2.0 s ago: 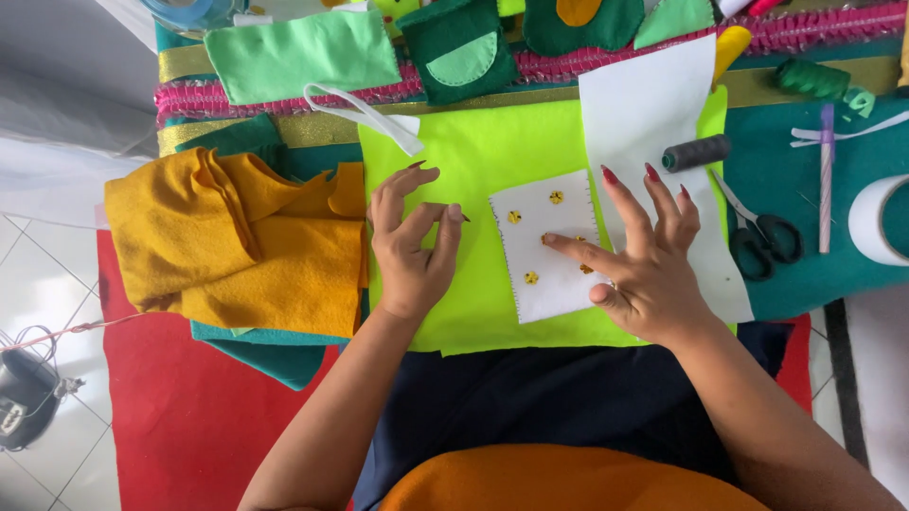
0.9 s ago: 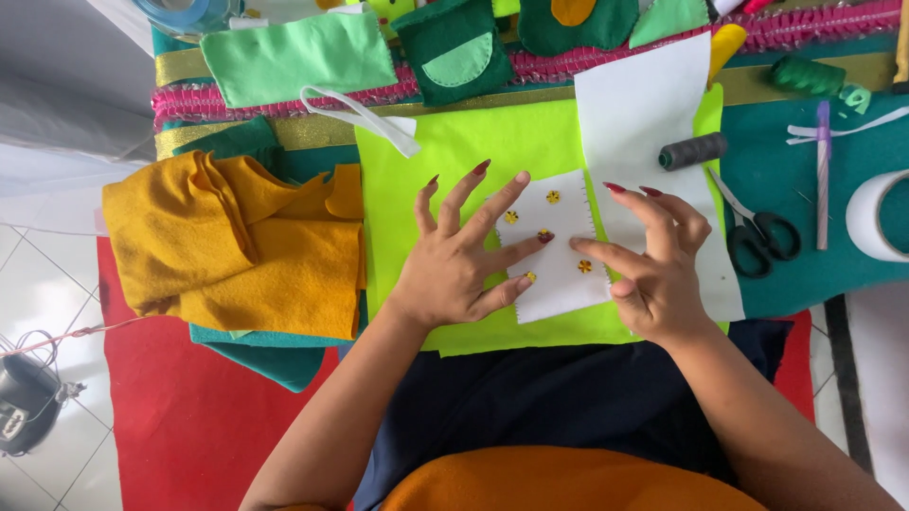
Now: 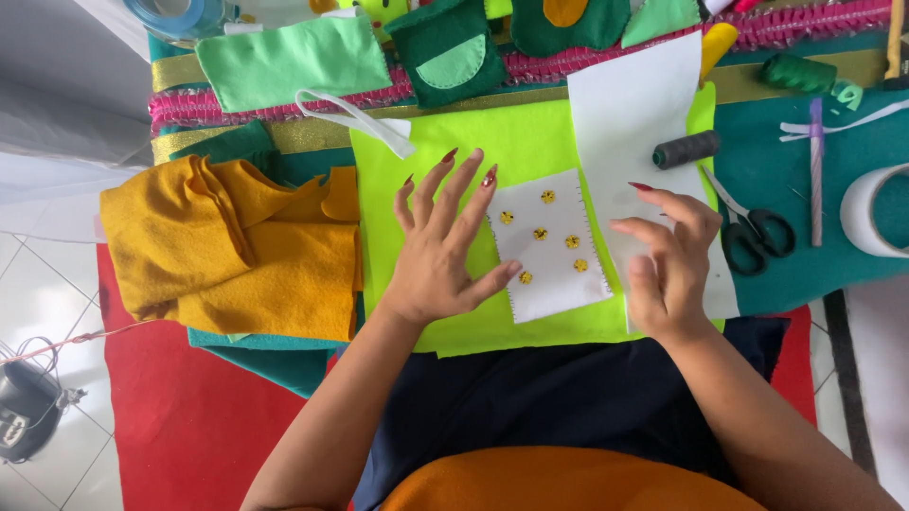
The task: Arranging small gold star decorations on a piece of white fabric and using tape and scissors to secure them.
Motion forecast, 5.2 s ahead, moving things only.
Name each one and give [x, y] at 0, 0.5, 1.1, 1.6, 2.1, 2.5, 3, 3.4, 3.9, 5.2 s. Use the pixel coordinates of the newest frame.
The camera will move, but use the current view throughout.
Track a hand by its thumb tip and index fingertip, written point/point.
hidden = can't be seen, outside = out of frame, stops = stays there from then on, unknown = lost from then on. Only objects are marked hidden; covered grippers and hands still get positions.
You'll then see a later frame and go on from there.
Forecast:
left hand: [522, 264]/[500, 178] [438, 207]/[426, 164] [425, 205]/[427, 176] [430, 215]/[443, 189] [521, 254]/[490, 186] [510, 242]/[485, 178] [503, 235]/[470, 174] [525, 259]/[482, 176] [533, 283]/[521, 182] [528, 289]/[530, 188]
right hand: [638, 259]/[610, 226] [665, 231]/[652, 254] [681, 247]/[703, 222] [654, 234]/[685, 216] [617, 247]/[594, 243] [614, 250]/[585, 246] [621, 259]/[584, 269] [618, 264]/[584, 275] [619, 270]/[585, 279] [626, 270]/[585, 273]

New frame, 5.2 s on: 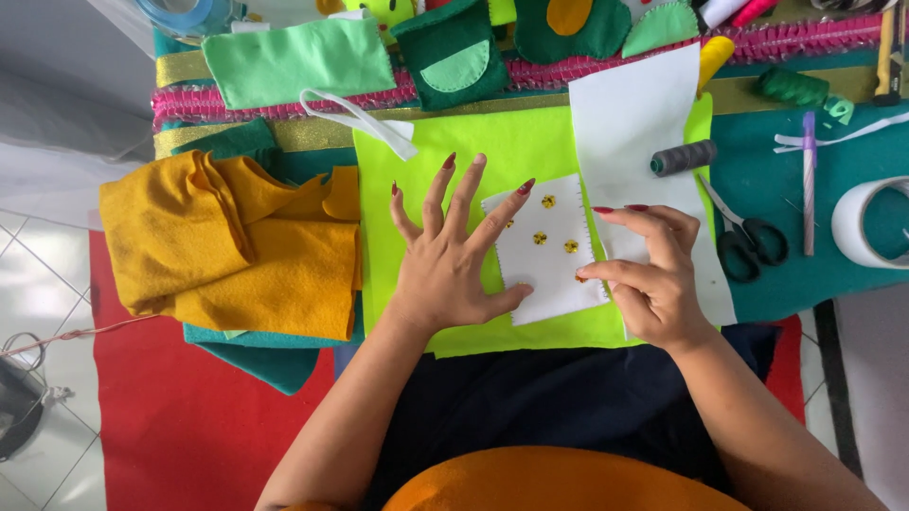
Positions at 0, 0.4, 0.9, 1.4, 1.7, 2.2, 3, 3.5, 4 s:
left hand: [526, 290]/[531, 191] [526, 291]/[526, 186] [535, 291]/[527, 187] [459, 235]/[458, 215] [433, 233]/[439, 204] [415, 213]/[410, 190] [374, 223]/[398, 239] [394, 200]/[411, 207] [466, 201]/[449, 171]
right hand: [624, 274]/[583, 276] [621, 276]/[581, 278] [640, 269]/[610, 248] [672, 272]/[639, 227] [764, 224]/[693, 206] [777, 216]/[692, 209] [755, 225]/[678, 216] [748, 223]/[679, 214] [737, 225]/[674, 217]

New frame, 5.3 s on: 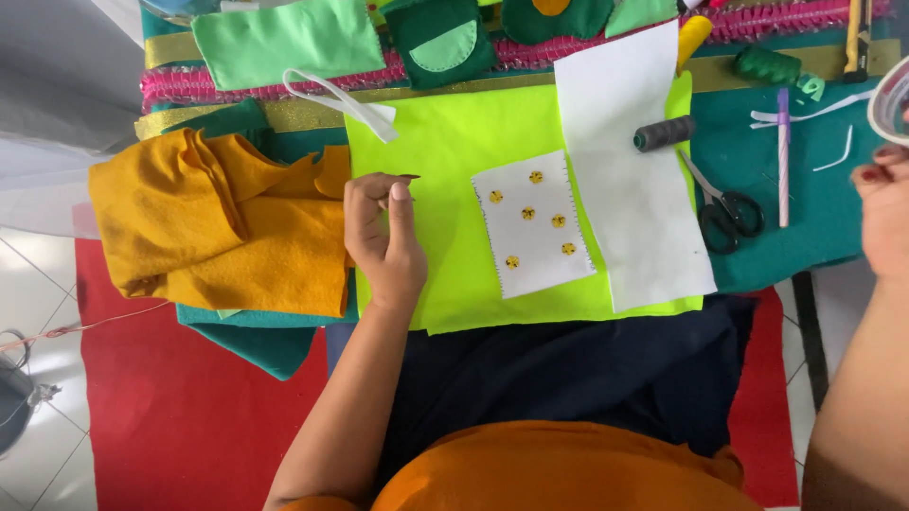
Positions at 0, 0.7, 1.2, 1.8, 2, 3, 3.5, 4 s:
roll of white tape: [893, 102] [550, 287] [538, 300] [537, 285] [533, 268] [528, 260] [578, 302] [600, 315]
left hand: [401, 191]/[413, 194] [549, 310]/[554, 235] [490, 299]/[542, 213] [490, 287]/[542, 226] [479, 279]/[546, 236] [561, 344]/[410, 228] [552, 407]/[523, 265] [599, 407]/[541, 300]
right hand: [879, 167]/[885, 158] [631, 275]/[632, 245] [703, 260]/[682, 219] [831, 142]/[841, 128] [874, 170]/[891, 178] [609, 310]/[607, 303] [598, 289]/[587, 250] [605, 277]/[586, 254]

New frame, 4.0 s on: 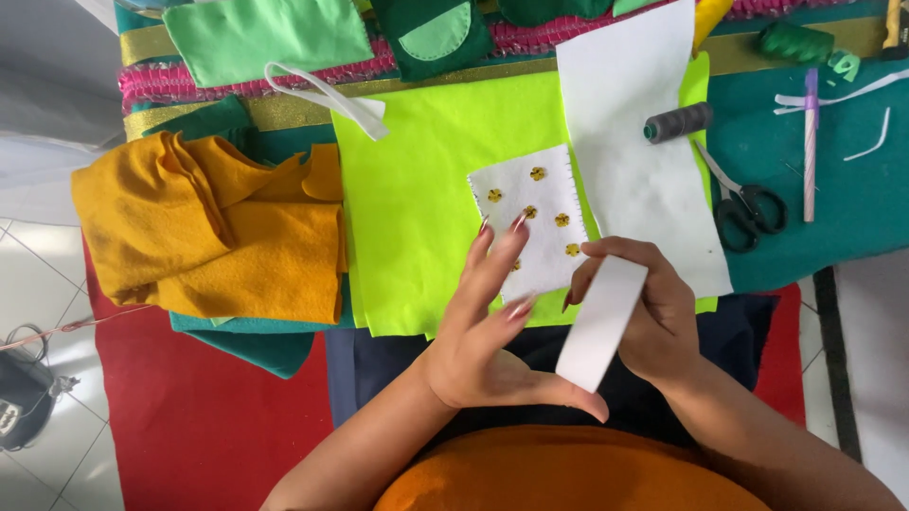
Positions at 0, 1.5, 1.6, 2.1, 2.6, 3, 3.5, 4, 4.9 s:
roll of white tape: [601, 324] [567, 367] [569, 375] [579, 422] [572, 387] [582, 390] [571, 357] [550, 374] [536, 378]
black-handled scissors: [739, 200] [739, 200] [739, 200] [739, 200] [739, 200] [739, 200] [743, 202] [829, 193] [618, 336]
left hand: [599, 423]/[532, 320] [593, 441]/[573, 303] [594, 452]/[574, 309] [585, 497]/[611, 355] [585, 475]/[586, 326] [596, 477]/[594, 329] [594, 441]/[547, 298] [577, 458]/[547, 320] [574, 453]/[545, 335]
right hand: [607, 280]/[587, 254] [629, 312]/[603, 300] [688, 275]/[647, 265] [735, 274]/[714, 285] [637, 347]/[631, 301] [754, 234]/[735, 243] [762, 222]/[766, 202] [829, 218]/[851, 204] [631, 405]/[664, 364]

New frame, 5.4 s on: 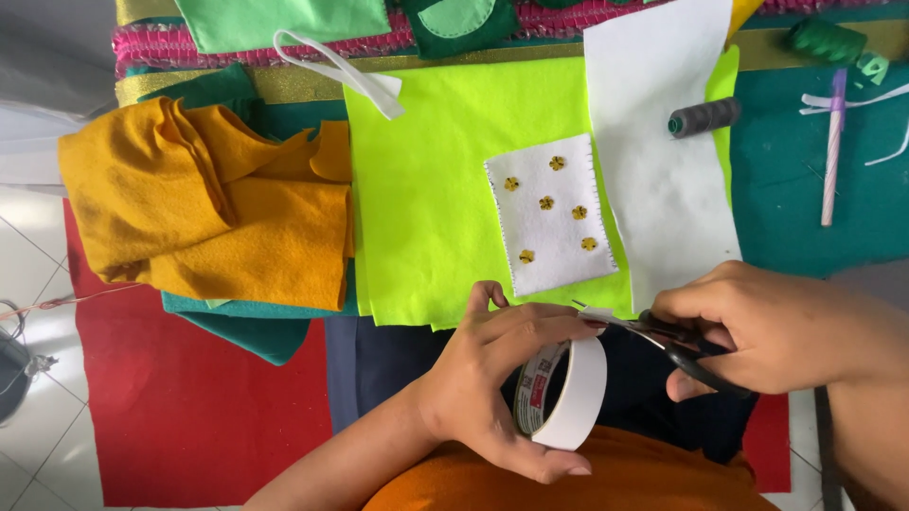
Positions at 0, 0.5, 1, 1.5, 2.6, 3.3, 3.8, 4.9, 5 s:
roll of white tape: [561, 393] [562, 391] [556, 396] [559, 396] [564, 393] [418, 243] stops
black-handled scissors: [656, 334] [661, 337] [663, 342] [671, 343] [662, 336] [648, 275] [612, 306] [602, 316] [603, 312]
small piece of white tape: hidden hidden hidden hidden [599, 319] [601, 253] [562, 291] [563, 245] [561, 244]
left hand: [585, 472]/[593, 336] [582, 463]/[584, 339] [572, 467]/[597, 344] [573, 468]/[602, 346] [579, 462]/[608, 344] [489, 269]/[426, 175] [553, 280]/[545, 289] [544, 246]/[544, 260] [545, 245]/[546, 261]
right hand: [658, 400]/[699, 359] [666, 402]/[704, 361] [669, 412]/[706, 362] [667, 414]/[704, 367] [664, 394]/[689, 364] [631, 330]/[660, 281] [597, 349]/[621, 292] [573, 366]/[578, 343] [568, 359]/[580, 341]

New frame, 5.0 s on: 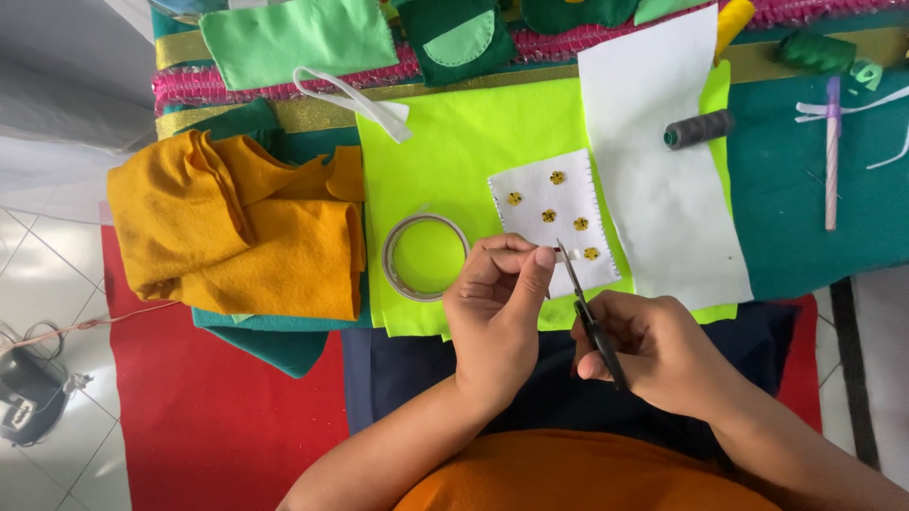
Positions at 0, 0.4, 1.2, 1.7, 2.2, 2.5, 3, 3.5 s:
black-handled scissors: [587, 312] [591, 313] [725, 236] [793, 244] [783, 247] [745, 232] stops
small piece of white tape: [558, 254] [561, 253] [545, 257] [532, 279] [553, 288] [583, 305] [616, 300] [625, 312]
tiny white tape offcut: hidden [573, 254] [732, 174] [790, 182] [797, 188] [767, 184] stops
left hand: [543, 255]/[544, 270] [547, 255]/[551, 270] [528, 255]/[533, 273] [519, 276]/[524, 297] [538, 284]/[550, 319] [568, 300]/[578, 349] [590, 303]/[603, 352] [616, 312]/[585, 342]
right hand: [572, 365]/[584, 348] [569, 367]/[587, 350] [689, 270]/[726, 247] [793, 280]/[821, 280] [791, 283]/[805, 276] [715, 279]/[718, 275] [631, 299]/[631, 306] [635, 319]/[634, 317]

